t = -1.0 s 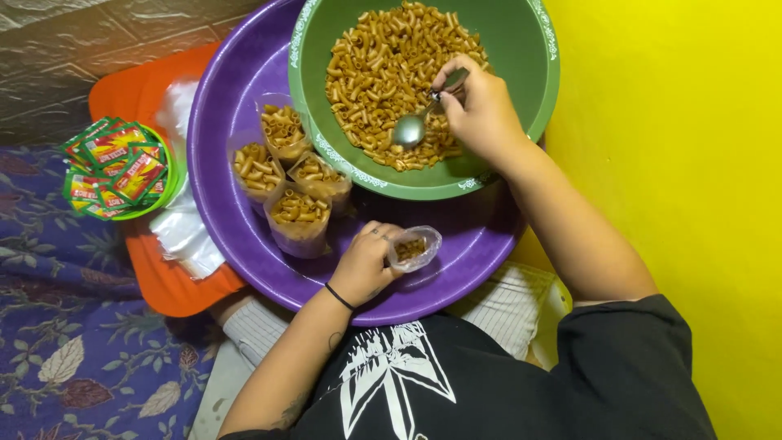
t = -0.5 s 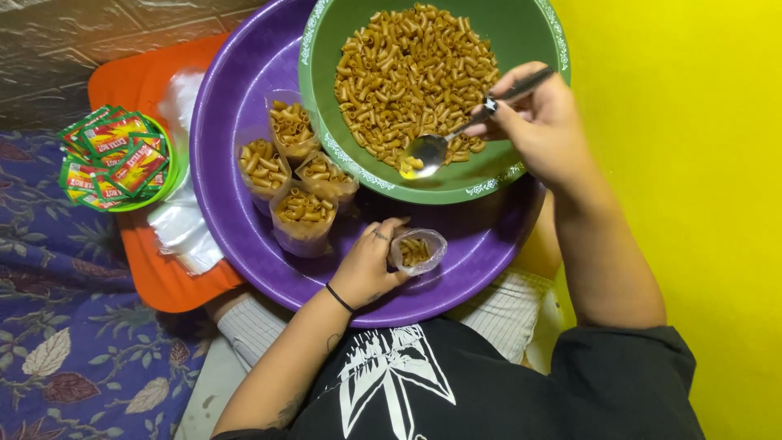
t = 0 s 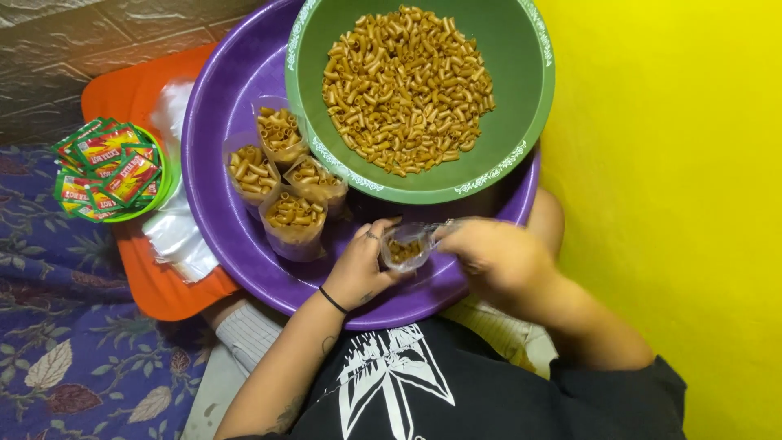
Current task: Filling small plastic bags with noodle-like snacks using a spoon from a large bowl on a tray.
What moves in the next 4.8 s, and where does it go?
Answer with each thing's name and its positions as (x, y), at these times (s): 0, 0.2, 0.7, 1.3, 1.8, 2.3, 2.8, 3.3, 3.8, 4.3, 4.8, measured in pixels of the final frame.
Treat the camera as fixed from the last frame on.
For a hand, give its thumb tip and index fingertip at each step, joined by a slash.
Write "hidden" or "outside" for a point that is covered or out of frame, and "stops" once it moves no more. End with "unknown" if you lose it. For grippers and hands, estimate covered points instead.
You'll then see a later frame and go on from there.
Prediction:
metal spoon: (437, 232) (419, 252) (424, 250) (429, 254) (429, 255) (426, 266) (435, 258) (435, 253) (436, 254) (438, 254) (477, 229)
small partly filled clear plastic bag: (406, 248) (403, 243) (406, 234) (410, 233) (411, 232) (406, 235) (409, 232) (415, 228) (416, 231) stops
left hand: (411, 269)/(396, 223) (402, 269)/(400, 225) (400, 259)/(402, 218) (404, 261)/(407, 217) (415, 255)/(407, 218) (410, 258)/(406, 228) (406, 254)/(408, 224) (412, 256)/(406, 220) (409, 253)/(413, 227) (417, 260)/(414, 225) (415, 265)/(412, 219)
right hand: (463, 248)/(433, 249) (425, 265)/(414, 263) (440, 276)/(425, 263) (437, 279)/(432, 268) (433, 279)/(432, 270) (436, 283)/(436, 277) (440, 277)/(443, 271) (442, 269)/(445, 263) (447, 274)/(451, 269) (447, 272)/(452, 264) (494, 243)/(501, 237)

